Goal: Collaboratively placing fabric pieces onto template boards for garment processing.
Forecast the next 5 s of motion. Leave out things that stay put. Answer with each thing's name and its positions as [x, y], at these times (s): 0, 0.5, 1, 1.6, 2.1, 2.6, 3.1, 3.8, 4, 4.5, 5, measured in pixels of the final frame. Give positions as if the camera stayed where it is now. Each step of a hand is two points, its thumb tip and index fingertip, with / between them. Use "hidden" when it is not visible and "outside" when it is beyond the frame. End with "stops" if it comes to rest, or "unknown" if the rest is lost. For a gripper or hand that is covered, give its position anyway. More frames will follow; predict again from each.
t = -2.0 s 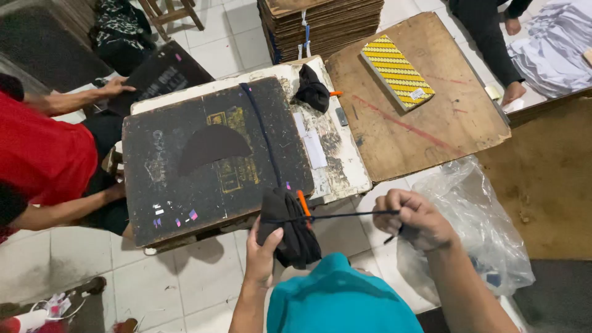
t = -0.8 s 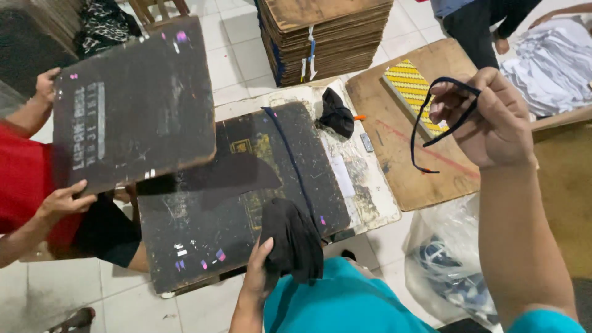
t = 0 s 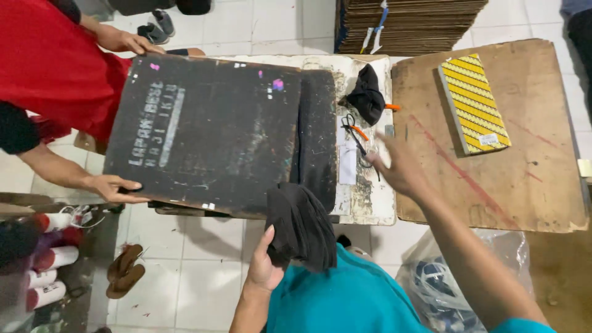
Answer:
stack of black fabric pieces: [302, 228] [313, 224] [350, 207] [362, 191] [393, 188] [412, 186] [383, 196] [374, 190] stops
left hand: [273, 228]/[288, 212] [270, 220]/[299, 211] [313, 205]/[315, 183] [332, 188]/[349, 185] [370, 185]/[380, 178] [411, 198]/[403, 181] [363, 196]/[373, 184] [370, 205]/[357, 188] [368, 209]/[362, 193] [332, 208]/[331, 196] [246, 196]/[250, 203]
right hand: [368, 157]/[376, 133] [329, 221]/[337, 223] [372, 198]/[372, 200] [370, 197]/[378, 174] [414, 179]/[411, 171] [432, 174]/[429, 171] [404, 206]/[414, 191] [390, 213]/[394, 203] [380, 211]/[387, 205] [407, 175]/[408, 183] [255, 191]/[256, 193]

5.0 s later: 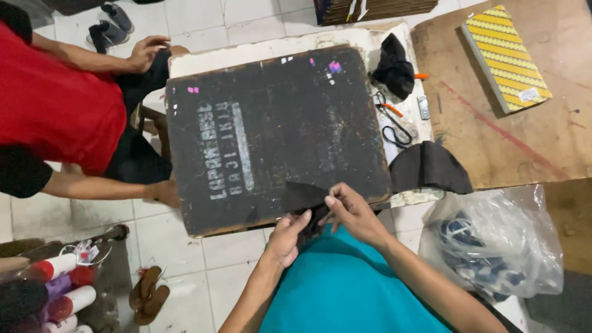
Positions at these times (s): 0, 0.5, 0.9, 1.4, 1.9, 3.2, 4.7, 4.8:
curved black fabric piece: [306, 205] [270, 207] [273, 200] [283, 190] [274, 192] [272, 163] [272, 175] [274, 176]
left hand: [315, 205]/[317, 211] [300, 225]/[286, 205] [290, 218]/[277, 199] [286, 205]/[287, 204] [275, 207]/[275, 203] [246, 192]/[244, 188] [242, 205]/[239, 205] [244, 202]/[245, 196]
right hand: [328, 200]/[327, 200] [299, 197]/[301, 200] [305, 192]/[306, 196] [311, 183]/[313, 185] [302, 200]/[301, 199] [325, 181]/[323, 175] [328, 195]/[324, 190] [325, 196]/[323, 191]

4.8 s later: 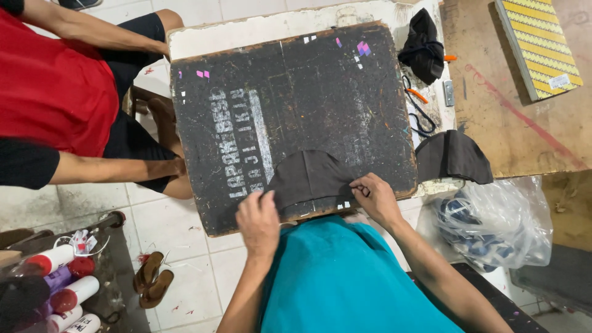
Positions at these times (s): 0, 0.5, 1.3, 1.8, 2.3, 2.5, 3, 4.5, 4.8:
left hand: [272, 201]/[273, 195] [330, 195]/[302, 158] [356, 227]/[368, 191] [297, 231]/[279, 200] [297, 232]/[270, 205] [301, 223]/[275, 195] [328, 184]/[309, 152] [366, 195]/[343, 169] [366, 197]/[339, 170]
right hand: [355, 192]/[352, 186] [357, 189]/[353, 184] [383, 186]/[382, 176] [309, 197]/[301, 170] [299, 194]/[288, 167] [319, 226]/[303, 204] [432, 187]/[433, 172] [475, 175]/[478, 175] [470, 179]/[476, 177]

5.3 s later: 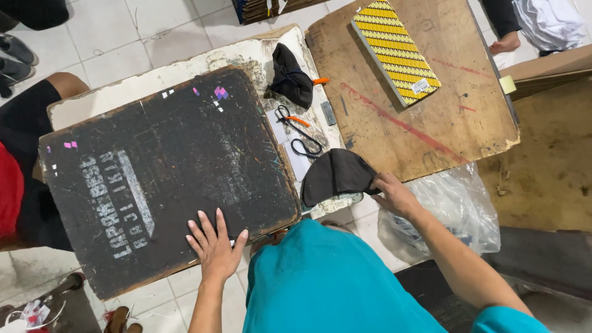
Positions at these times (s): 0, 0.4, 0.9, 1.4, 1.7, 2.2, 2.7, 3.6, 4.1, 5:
curved black fabric piece: hidden [367, 182] [287, 211] [149, 236] [88, 240] [122, 194] [147, 165] [151, 128] stops
left hand: [245, 233]/[217, 211] [244, 233]/[216, 211] [228, 243]/[202, 216] [144, 243]/[139, 226] [107, 244]/[73, 218] [138, 208]/[135, 192] [99, 186]/[103, 183] [107, 157]/[107, 150] [104, 158]/[106, 154] [164, 145]/[158, 120]
right hand: [373, 197]/[372, 189] [375, 179]/[376, 179] [274, 203]/[264, 194] [124, 249]/[110, 248] [71, 248]/[62, 241] [53, 221]/[63, 222] [168, 137]/[173, 139] [200, 135]/[199, 131] [199, 135]/[197, 131] [176, 161]/[164, 136]

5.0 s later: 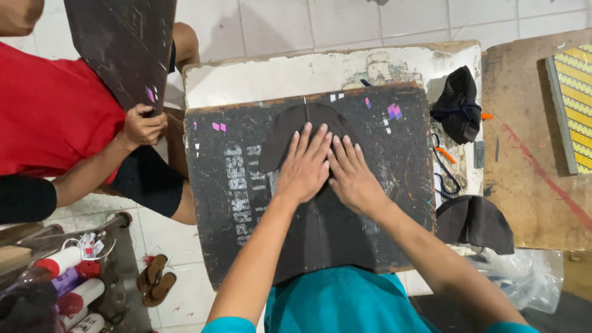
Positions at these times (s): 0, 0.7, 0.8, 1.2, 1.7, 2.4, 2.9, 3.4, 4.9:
curved black fabric piece: hidden hidden hidden hidden hidden hidden hidden [510, 252] outside
left hand: [328, 163]/[330, 135] [294, 194]/[266, 167] [294, 196]/[266, 170] [290, 198]/[261, 174] [219, 284]/[192, 279] [330, 307]/[330, 303] [338, 311]/[343, 319] [339, 311]/[336, 309] outside/[358, 328]
right hand: [330, 180]/[327, 151] [312, 167]/[317, 127] [325, 182]/[335, 143] [352, 191]/[365, 159] [491, 237]/[494, 222] [504, 241]/[497, 235] [496, 255]/[502, 244] [515, 237]/[510, 234] outside

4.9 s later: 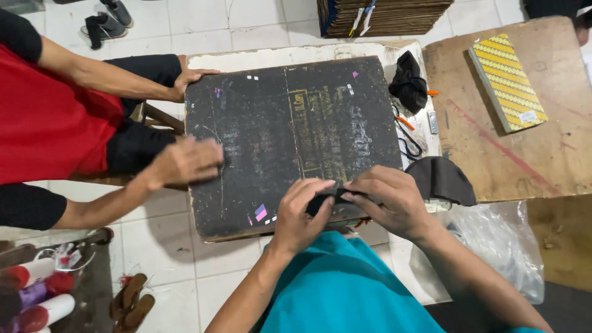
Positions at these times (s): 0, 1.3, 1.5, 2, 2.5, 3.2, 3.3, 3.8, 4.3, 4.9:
curved black fabric piece: [333, 195] [301, 161] [301, 166] [303, 182] [304, 185] stops
left hand: [333, 198]/[334, 183] [271, 185]/[271, 187] [269, 191]/[270, 191] [269, 208]/[269, 205] [270, 211]/[269, 210] [308, 227]/[298, 194] [294, 228]/[279, 195] [259, 219]/[249, 215] [262, 216]/[259, 215] [292, 213]/[286, 192]
right hand: [346, 194]/[343, 187] [347, 177]/[346, 178] [348, 188]/[347, 186] [351, 207]/[348, 202] [350, 208]/[348, 204] [317, 233]/[316, 194] [308, 233]/[298, 196] [301, 219]/[291, 187] [275, 211]/[262, 186] [303, 210]/[306, 175]

